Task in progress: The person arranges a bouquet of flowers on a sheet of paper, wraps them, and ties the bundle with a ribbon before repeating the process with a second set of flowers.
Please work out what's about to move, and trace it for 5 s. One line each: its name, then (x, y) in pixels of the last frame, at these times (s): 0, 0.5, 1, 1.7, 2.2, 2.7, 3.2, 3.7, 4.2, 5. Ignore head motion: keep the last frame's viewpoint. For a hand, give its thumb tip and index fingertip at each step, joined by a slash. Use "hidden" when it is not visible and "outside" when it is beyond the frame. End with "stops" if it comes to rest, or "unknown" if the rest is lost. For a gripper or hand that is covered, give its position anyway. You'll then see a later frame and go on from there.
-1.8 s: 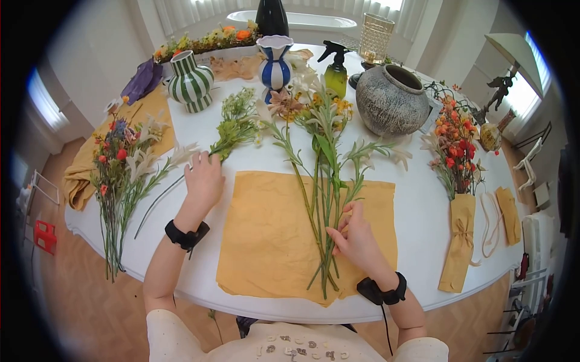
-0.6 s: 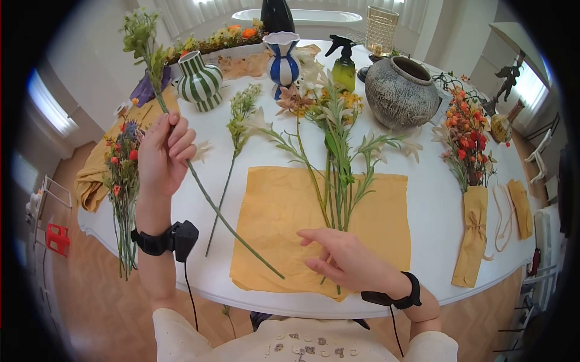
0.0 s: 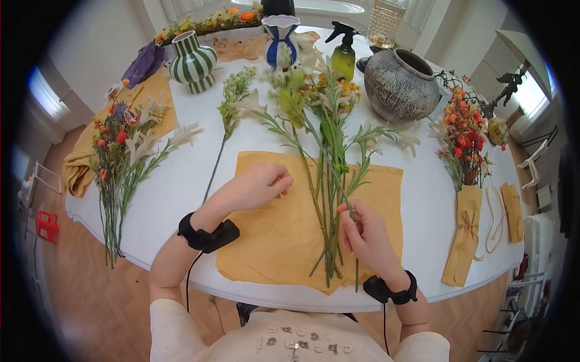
green sprig with small white flowers: (319, 145) (301, 152) (289, 153) (289, 153) (289, 153) (289, 153) hidden hidden hidden hidden
green sprig with small white flowers: (223, 146) (223, 146) (223, 146) (198, 147) (306, 141) (305, 166) hidden hidden hidden hidden
bouquet of white and yellow flowers with greenery: (332, 154) (327, 155) (321, 156) (321, 154) (321, 154) (314, 150) stops
left hand: (293, 174)/(290, 177) (304, 229)/(309, 193) (297, 235)/(303, 210) (200, 164)/(200, 170) (321, 206)/(317, 209) (316, 205)/(302, 214) (316, 218)/(308, 220) (316, 229)/(304, 221) (296, 221)/(290, 213) (242, 175)/(238, 166)
right hand: (342, 219)/(340, 217) (318, 210)/(338, 195) (318, 214)/(334, 187) (316, 219)/(348, 194) (325, 229)/(343, 219) (320, 248)/(333, 235) (315, 243)/(323, 221) (317, 239)/(327, 222) (336, 239)/(351, 223) (391, 226)/(403, 222)

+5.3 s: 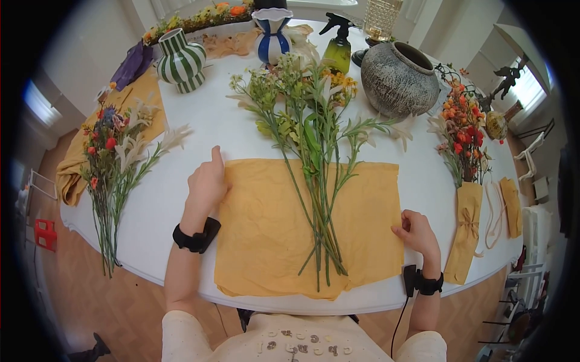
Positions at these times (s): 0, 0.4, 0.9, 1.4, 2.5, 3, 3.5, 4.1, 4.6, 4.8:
white lily stem: (124, 185) (124, 185) (124, 185) (130, 170) (153, 172) (171, 161) (310, 158) (324, 162) (321, 168) (322, 166)
left hand: (226, 184)/(216, 156) (292, 210)/(300, 162) (163, 180)/(156, 145) (117, 182)/(113, 180) (156, 193)/(156, 192) (195, 183)/(189, 178) (321, 188)/(316, 178) (326, 204)/(308, 191) (325, 202)/(306, 178) (325, 202)/(306, 179)
right hand: (394, 232)/(402, 223) (333, 263)/(340, 211) (331, 276)/(328, 227) (358, 272)/(355, 236) (371, 266)/(372, 234) (367, 268)/(366, 235) (335, 268)/(336, 237) (331, 264)/(339, 248) (391, 215)/(405, 202) (391, 215)/(386, 202)

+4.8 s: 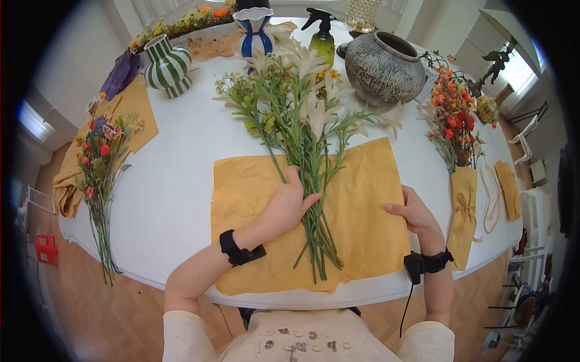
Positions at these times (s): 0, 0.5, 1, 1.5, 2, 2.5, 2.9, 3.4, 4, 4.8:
bouquet of white and yellow flowers with greenery: (304, 148) (302, 144) (300, 127) (298, 127) (298, 127) (297, 124) (300, 125) (300, 128) (297, 128) (301, 132)
yellow wrapping paper sheet: (308, 223) (295, 224) (288, 223) (288, 222) (290, 224) (288, 222) (287, 222) (287, 224) (282, 224) (273, 225)
left hand: (316, 195)/(296, 173) (314, 197)/(296, 172) (296, 207)/(305, 185) (287, 179)/(289, 183) (308, 166)/(318, 172) (301, 159)/(311, 171) (290, 164)/(293, 183) (310, 193)/(304, 180) (280, 188)/(278, 172) (246, 168)/(235, 147)
right hand: (384, 203)/(378, 191) (324, 223)/(315, 217) (288, 219)/(289, 211) (284, 233)/(289, 225) (327, 211)/(331, 205) (316, 274)/(329, 246) (324, 272)/(328, 269) (349, 228)/(352, 219) (305, 231)/(290, 200) (288, 288)/(273, 267)

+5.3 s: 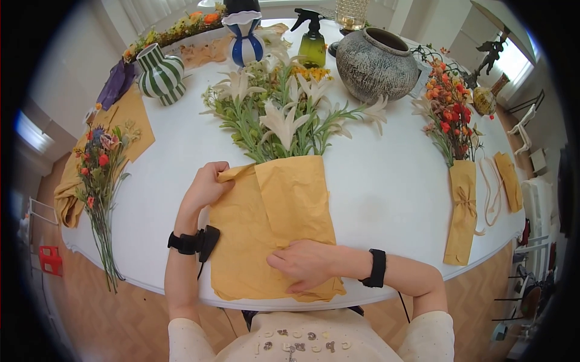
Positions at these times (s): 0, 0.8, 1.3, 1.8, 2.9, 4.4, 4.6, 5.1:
bouquet of white and yellow flowers with greenery: (283, 134) (283, 134) (283, 134) (283, 134) (283, 134) (289, 124) (291, 125) (291, 131)
yellow wrapping paper sheet: (275, 230) (276, 233) (275, 233) (282, 229) (294, 237) (311, 237) (313, 240) (326, 238)
left hand: (235, 183)/(230, 179) (272, 191)/(278, 188) (265, 192)/(263, 179) (243, 182)/(245, 176) (277, 187)/(272, 190) (300, 156)/(303, 161) (301, 179)/(299, 172) (291, 185)/(295, 176)
right hand: (292, 289)/(282, 265) (284, 246)/(279, 235) (275, 225)/(269, 217) (293, 218)/(287, 205) (288, 219)/(283, 198) (306, 228)/(298, 226) (306, 234)/(304, 234) (337, 217)/(328, 224)

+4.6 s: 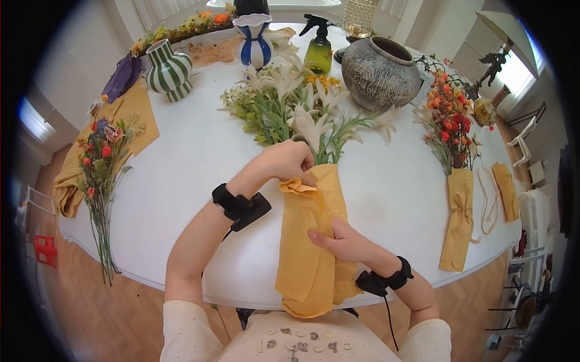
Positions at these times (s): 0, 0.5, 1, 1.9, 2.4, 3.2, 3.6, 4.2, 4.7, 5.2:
bouquet of white and yellow flowers with greenery: (299, 127) (298, 133) (301, 132) (300, 128) (297, 123) (294, 126) (291, 123) (285, 126) (290, 126) (291, 123)
yellow wrapping paper sheet: (314, 240) (327, 238) (330, 237) (343, 222) (334, 219) (319, 224) (317, 225) (313, 225) (314, 226) (315, 220)
left hand: (304, 179)/(302, 173) (294, 185)/(299, 177) (274, 173)/(300, 162) (290, 176)/(278, 175) (327, 197)/(330, 185) (306, 196)/(323, 193) unknown
right hand: (309, 232)/(306, 233) (339, 217)/(330, 224) (340, 223)/(337, 227) (349, 169)/(338, 175) (330, 162)/(320, 164) (321, 167)/(315, 177) (322, 179)/(326, 181) (322, 199)/(333, 191) (323, 154)/(326, 149) (321, 198)/(318, 199)

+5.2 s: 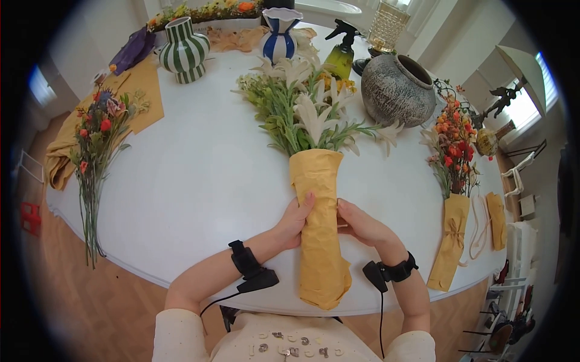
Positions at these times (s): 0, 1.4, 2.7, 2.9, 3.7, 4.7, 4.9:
bouquet of white and yellow flowers with greenery: (310, 127) (316, 131) (315, 133) (314, 133) (312, 131) (317, 138) (316, 141)
yellow wrapping paper sheet: (320, 228) (311, 231) (311, 232) (311, 232) (311, 236) (313, 240) (308, 241)
beige ribbon: (478, 228) (478, 228) (480, 226) (488, 226) (355, 215) (351, 255) (347, 241)
left hand: (307, 187)/(327, 194) (324, 217)/(325, 214) (325, 218)/(325, 217) (324, 220)/(326, 218) (316, 219)/(327, 217) (319, 223)/(318, 224) (308, 234)/(299, 234)
right hand: (330, 207)/(324, 206) (443, 231)/(440, 220) (486, 240)/(487, 243) (501, 218)/(501, 221) (326, 223)/(331, 221) (327, 231)/(327, 231) (330, 233)/(329, 234)

